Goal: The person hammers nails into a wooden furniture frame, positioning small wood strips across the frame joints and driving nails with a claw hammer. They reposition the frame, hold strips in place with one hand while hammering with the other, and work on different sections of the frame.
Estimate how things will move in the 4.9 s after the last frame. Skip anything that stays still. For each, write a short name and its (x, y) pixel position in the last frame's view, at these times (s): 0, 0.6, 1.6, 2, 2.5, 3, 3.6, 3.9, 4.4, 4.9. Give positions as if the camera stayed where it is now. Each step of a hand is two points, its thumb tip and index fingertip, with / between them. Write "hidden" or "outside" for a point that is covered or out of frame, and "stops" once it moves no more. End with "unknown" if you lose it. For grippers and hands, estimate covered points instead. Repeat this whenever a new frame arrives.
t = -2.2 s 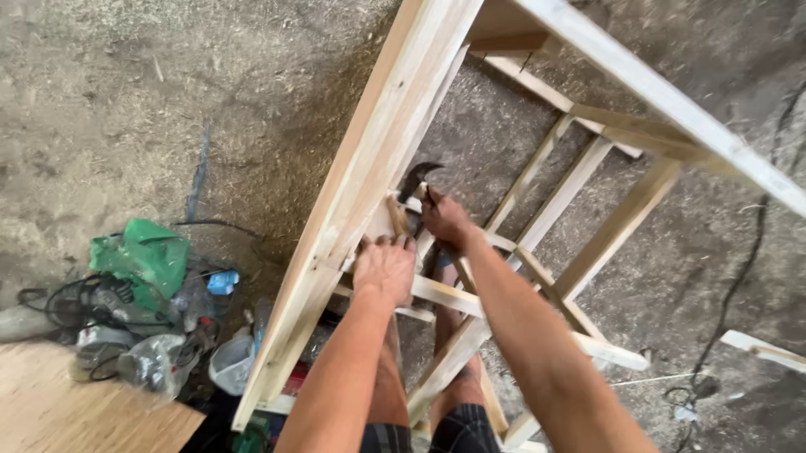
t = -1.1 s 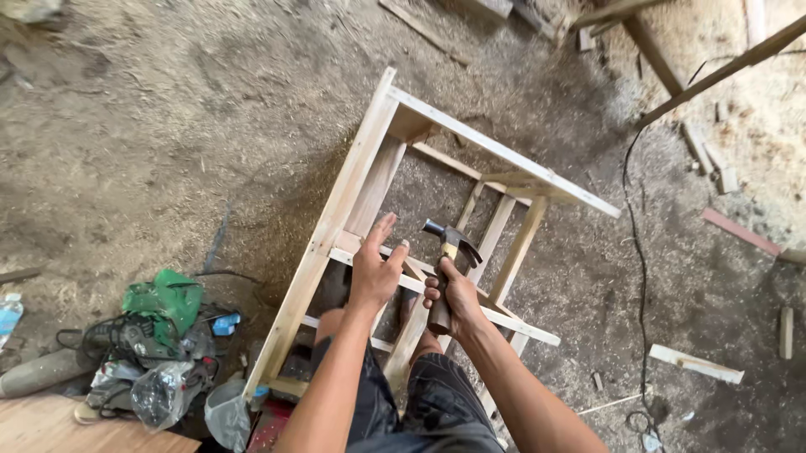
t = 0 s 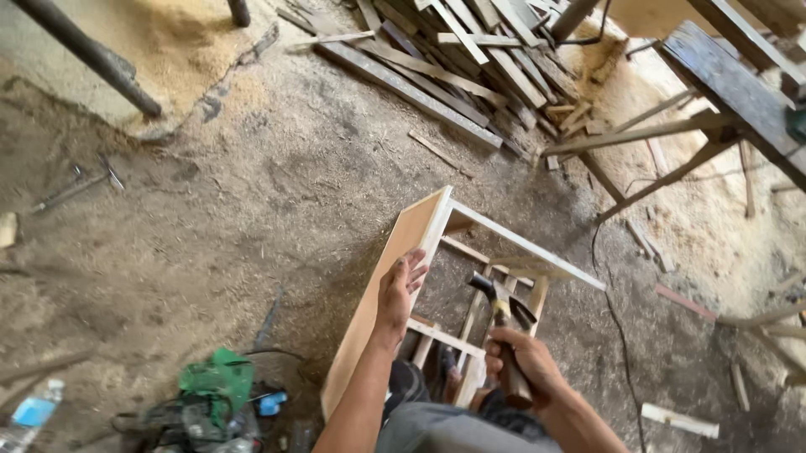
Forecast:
claw hammer with brown handle: (502, 323) (535, 286) (307, 146) (234, 85) (167, 80) (179, 55) (322, 78) (357, 224) (397, 277) (410, 256)
left hand: (401, 258)/(418, 248) (396, 233)/(414, 222) (173, 191)/(195, 165) (113, 92)/(144, 92) (52, 111)/(81, 111) outside/(24, 30) outside (328, 25)/(378, 64) (455, 133)/(469, 173) (518, 156)/(512, 191)
right hand: (494, 325)/(495, 339) (525, 288)/(520, 291) (302, 164)/(305, 177) (226, 102)/(231, 113) (159, 105)/(174, 113) (159, 81)/(177, 86) (275, 94)/(298, 96) (321, 208)/(332, 219) (384, 250)/(379, 258) (405, 228)/(400, 233)

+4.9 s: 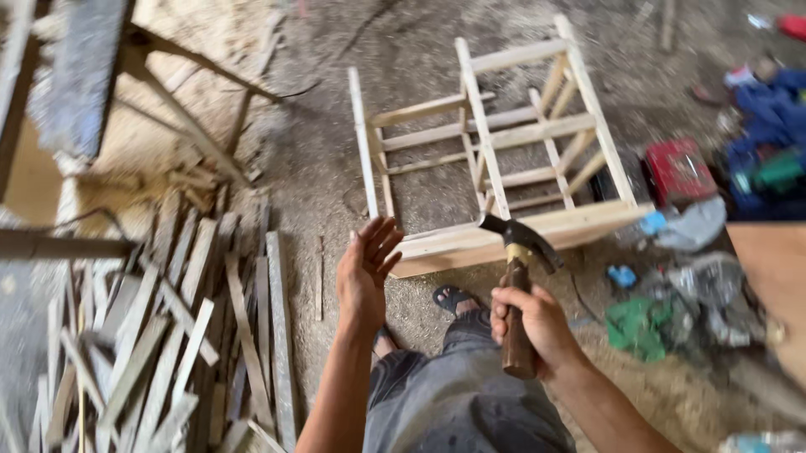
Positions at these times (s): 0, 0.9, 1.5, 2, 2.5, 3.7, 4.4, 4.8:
claw hammer with brown handle: (516, 271) (456, 247) (431, 238) (430, 238) (421, 239) (411, 244) stops
left hand: (352, 236)/(380, 218) (388, 236)/(403, 237) (394, 216)/(395, 225) (411, 227)/(412, 228) (389, 256)/(382, 259) stops
right hand: (497, 292)/(501, 292) (436, 260)/(441, 263) (411, 242)/(418, 246) (426, 238)/(421, 244) (418, 239)/(413, 244) (407, 243)/(418, 247) stops

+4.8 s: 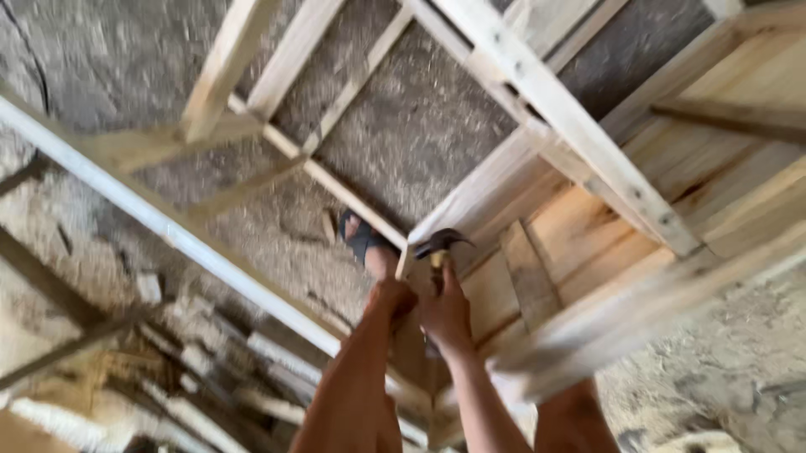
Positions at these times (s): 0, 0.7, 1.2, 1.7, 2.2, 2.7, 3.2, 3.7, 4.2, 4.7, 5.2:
claw hammer with brown handle: (437, 268) (451, 264) (489, 255) (447, 271) (447, 262) (441, 267) (445, 260) (441, 262) (429, 252) (451, 225) (441, 256)
left hand: (405, 293)/(395, 285) (407, 297)/(396, 286) (407, 300)/(395, 287) (409, 302)/(397, 289) (410, 303)/(398, 288) (408, 307)/(399, 293) (407, 308)/(396, 292) stops
right hand: (430, 283)/(452, 252) (444, 277)/(471, 249) (465, 273)/(504, 252) (446, 295)/(463, 266) (457, 263)/(456, 264) (450, 276)/(446, 261) (463, 267)/(450, 253) (454, 270)/(444, 255) (409, 257)/(412, 251) (439, 237)/(453, 237) (440, 249)/(439, 252)

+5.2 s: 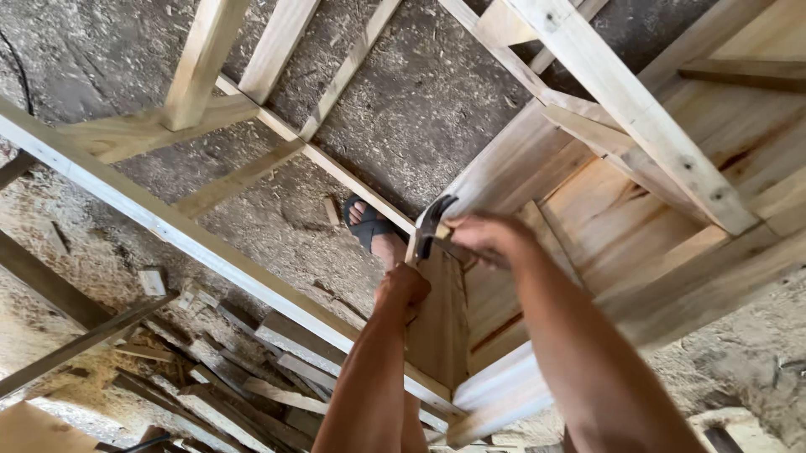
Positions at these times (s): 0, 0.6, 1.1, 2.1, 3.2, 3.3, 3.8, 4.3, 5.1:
claw hammer with brown handle: (448, 234) (451, 250) (457, 256) (452, 273) (471, 258) (480, 256) (485, 268) (476, 310) (476, 330)
left hand: (415, 296)/(398, 275) (420, 297)/(400, 274) (421, 299)/(400, 276) (425, 301)/(401, 275) (429, 307)/(401, 279) (428, 306)/(400, 278) (428, 304)/(406, 275) (407, 310)/(395, 294) (398, 317)/(388, 300)
right hand: (448, 227)/(447, 230) (453, 259)/(445, 231) (457, 258)/(462, 232) (442, 289)/(458, 248) (461, 282)/(485, 252) (466, 266)/(495, 230) (471, 288)/(497, 252) (462, 340)/(482, 292) (468, 364)/(491, 307)

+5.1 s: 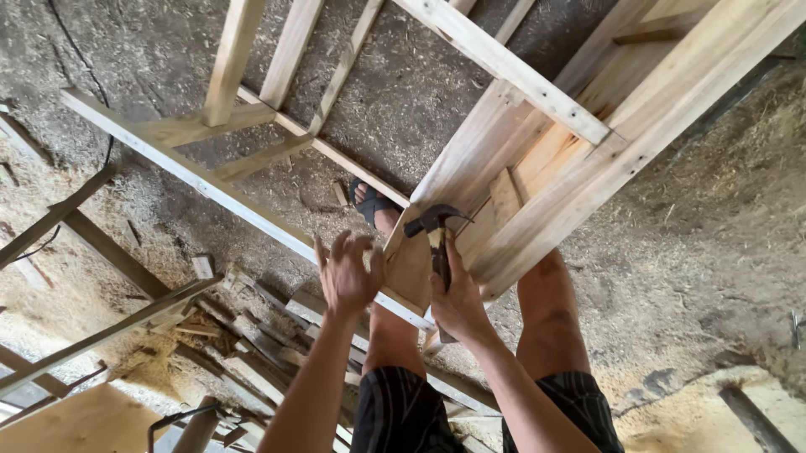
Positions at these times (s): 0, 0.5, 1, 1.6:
claw hammer with brown handle: (438, 252) (427, 252) (446, 246) (455, 242)
left hand: (380, 250)/(373, 239) (377, 271)/(366, 258) (333, 266)/(376, 246) (334, 273)/(376, 223)
right hand: (431, 277)/(451, 235) (423, 275)/(434, 239) (446, 269)/(454, 229) (453, 263)/(467, 225)

